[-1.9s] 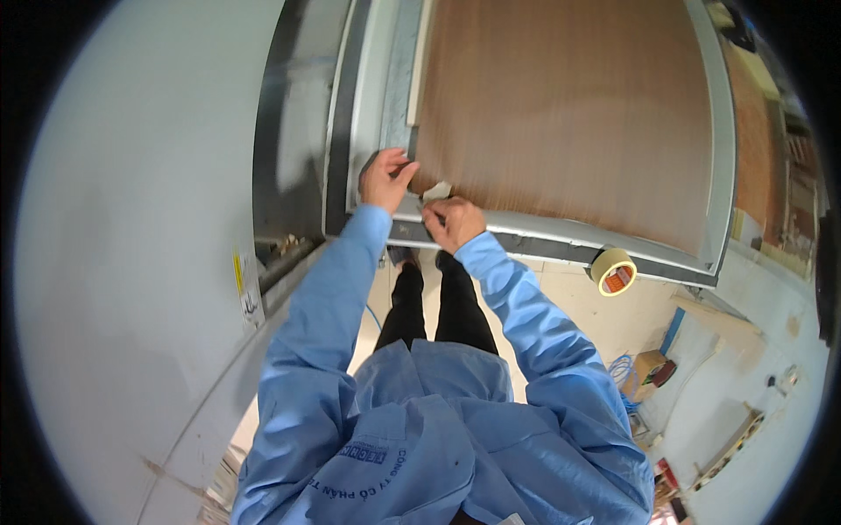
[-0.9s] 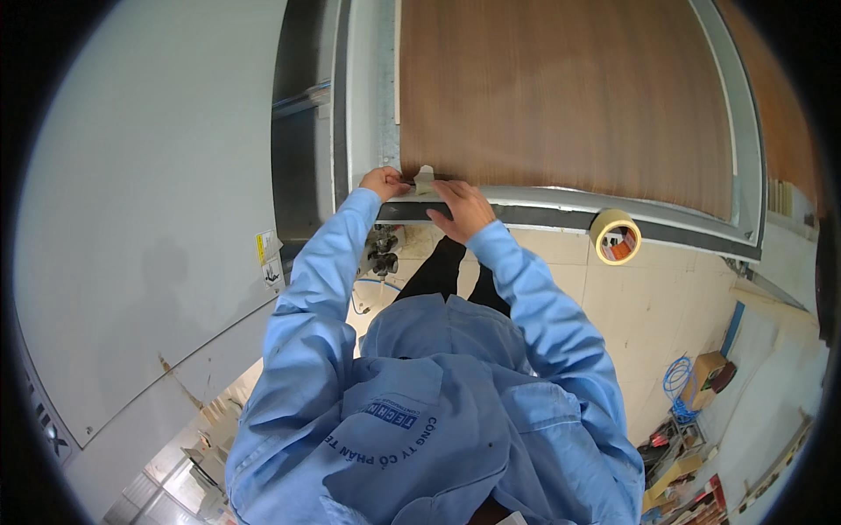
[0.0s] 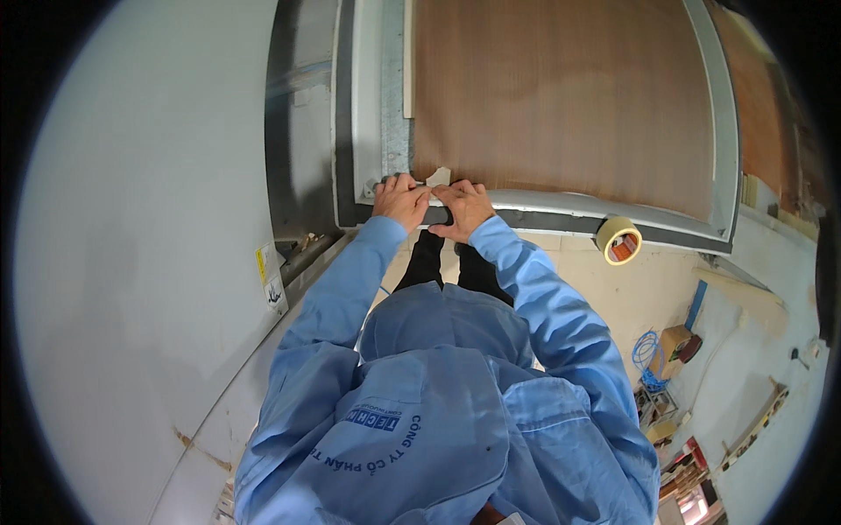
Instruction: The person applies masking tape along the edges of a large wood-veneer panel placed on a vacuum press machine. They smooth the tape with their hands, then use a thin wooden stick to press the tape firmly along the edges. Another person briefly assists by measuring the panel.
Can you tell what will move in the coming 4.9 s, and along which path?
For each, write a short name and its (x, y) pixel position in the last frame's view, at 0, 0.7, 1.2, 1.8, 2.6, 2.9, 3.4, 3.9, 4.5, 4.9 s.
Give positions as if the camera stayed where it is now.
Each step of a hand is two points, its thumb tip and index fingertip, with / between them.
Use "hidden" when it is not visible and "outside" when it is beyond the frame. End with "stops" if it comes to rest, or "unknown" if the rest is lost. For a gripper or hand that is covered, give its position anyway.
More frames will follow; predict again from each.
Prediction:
roll of masking tape: (619, 241) (615, 236) (654, 334) (737, 412) hidden hidden hidden hidden hidden hidden
left hand: (426, 196)/(427, 190) (535, 142)/(539, 111) (582, 165)/(571, 139) (724, 165)/(721, 159) (713, 180)/(704, 166) (714, 158)/(710, 146) (662, 75)/(643, 74) outside unknown
right hand: (435, 230)/(436, 191) (588, 238)/(629, 218) (649, 333)/(658, 321) (742, 405)/(739, 411) (766, 415)/(762, 421) (754, 280)/(753, 276) (738, 212)/(735, 216) (751, 94)/(749, 97) (732, 35)/(732, 41) unknown

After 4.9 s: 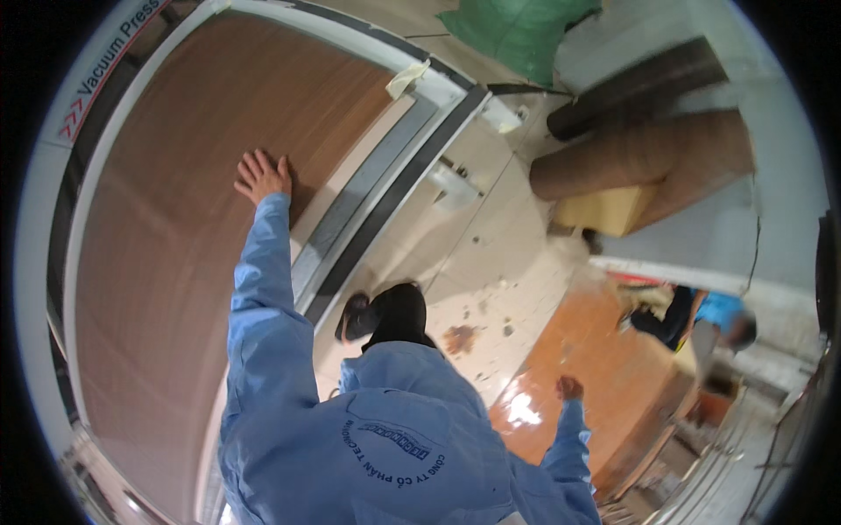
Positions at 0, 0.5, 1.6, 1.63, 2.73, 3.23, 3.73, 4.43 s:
long strip of masking tape: (407, 79) (407, 79) (396, 83) stops
left hand: (282, 159)/(255, 150) (354, 102)/(330, 92) (386, 114)/(361, 98) (389, 115)/(362, 98) (400, 113)/(364, 94) (389, 119)/(368, 135) (378, 105)/(381, 114) (378, 105)/(384, 108)
right hand: (560, 374)/(556, 379) (553, 117)/(548, 108) (403, 72)/(398, 74) (399, 72)/(396, 74) (410, 71)/(405, 77) (392, 43)/(380, 48) (394, 74)/(385, 81) (395, 75)/(387, 87)

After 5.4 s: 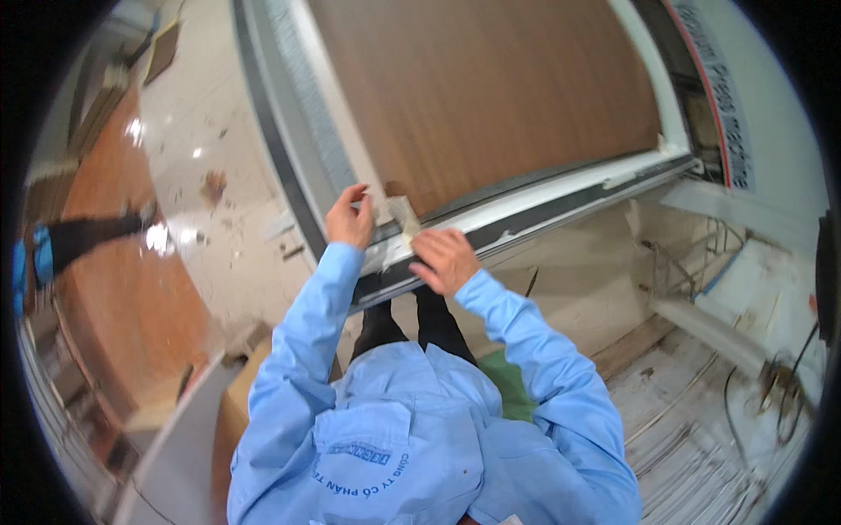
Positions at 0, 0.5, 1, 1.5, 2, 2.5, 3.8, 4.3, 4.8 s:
right hand: (414, 267)/(416, 244) (548, 309)/(546, 303) (663, 239)/(661, 234) (650, 142)/(647, 132) (656, 158)/(655, 155) (661, 152)/(663, 147) (659, 167)/(652, 154) (657, 167)/(650, 157) (662, 162)/(657, 152)

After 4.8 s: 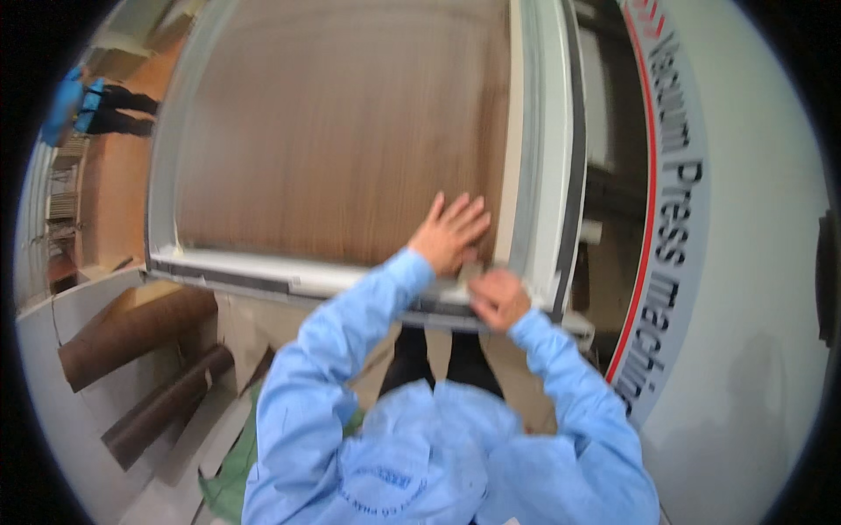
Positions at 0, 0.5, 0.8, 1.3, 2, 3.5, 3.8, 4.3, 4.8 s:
left hand: (471, 256)/(489, 217) (356, 96)/(333, 76) (423, 92)/(429, 60) (490, 50)/(485, 24) (511, 162)/(523, 133) (489, 67)/(487, 36) (515, 161)/(521, 125) (514, 237)/(528, 203) (523, 281)/(543, 241)
right hand: (475, 301)/(472, 285) (550, 193)/(588, 176) (544, 201)/(587, 185) (544, 211)/(586, 190) (546, 209)/(585, 189) (547, 211)/(586, 190) (548, 207)/(586, 185) (549, 202)/(588, 184) (551, 200)/(588, 184)

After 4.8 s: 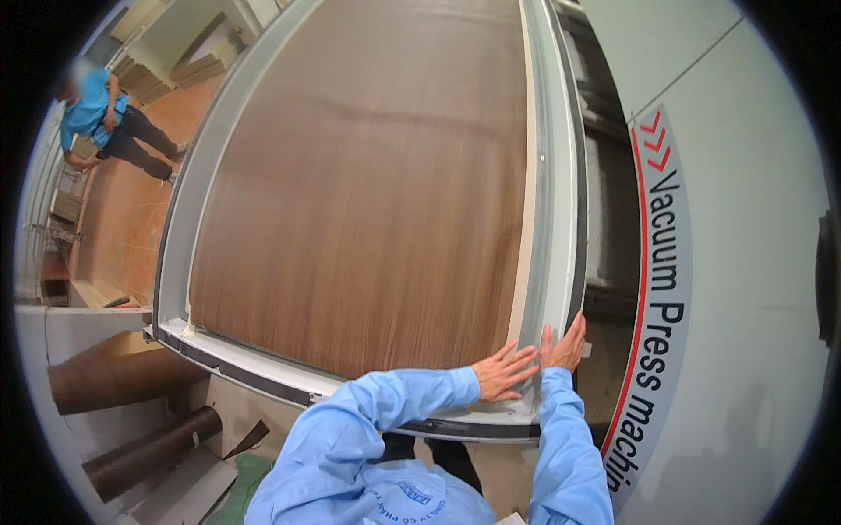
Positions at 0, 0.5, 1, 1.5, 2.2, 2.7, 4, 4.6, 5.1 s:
long thin wooden stick: hidden hidden hidden hidden hidden hidden outside outside (263, 4)
left hand: (519, 400)/(539, 367) (330, 443)/(320, 435) (294, 484)/(297, 485) (225, 433)/(226, 433) (157, 347)/(160, 346) (146, 276)/(149, 277) (222, 35)/(223, 36) outside outside
right hand: (548, 328)/(582, 312) (563, 307)/(592, 296) (284, 448)/(279, 439) (186, 415)/(184, 413) (166, 308)/(169, 304) (175, 293)/(181, 292) (248, 108)/(246, 112) (292, 21)/(290, 24) (265, 39)/(260, 45)

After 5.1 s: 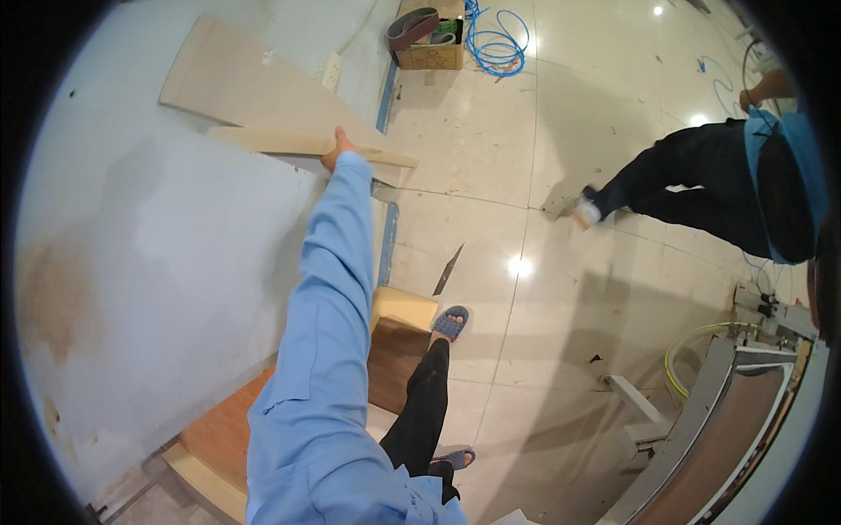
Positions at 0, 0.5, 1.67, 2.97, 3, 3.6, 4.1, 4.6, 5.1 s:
long thin wooden stick: (313, 147) (350, 154) (688, 440) outside outside outside outside outside outside
left hand: (335, 126)/(329, 157) (403, 166)/(395, 165) (707, 417)/(723, 411) (715, 362)/(720, 345) (715, 362)/(720, 346) (722, 364)/(723, 350) (722, 360)/(722, 342) (719, 361)/(719, 342) (713, 366)/(722, 337)
right hand: (484, 520)/(477, 522) (493, 488)/(499, 482) (666, 481)/(667, 482) outside outside outside outside outside outside

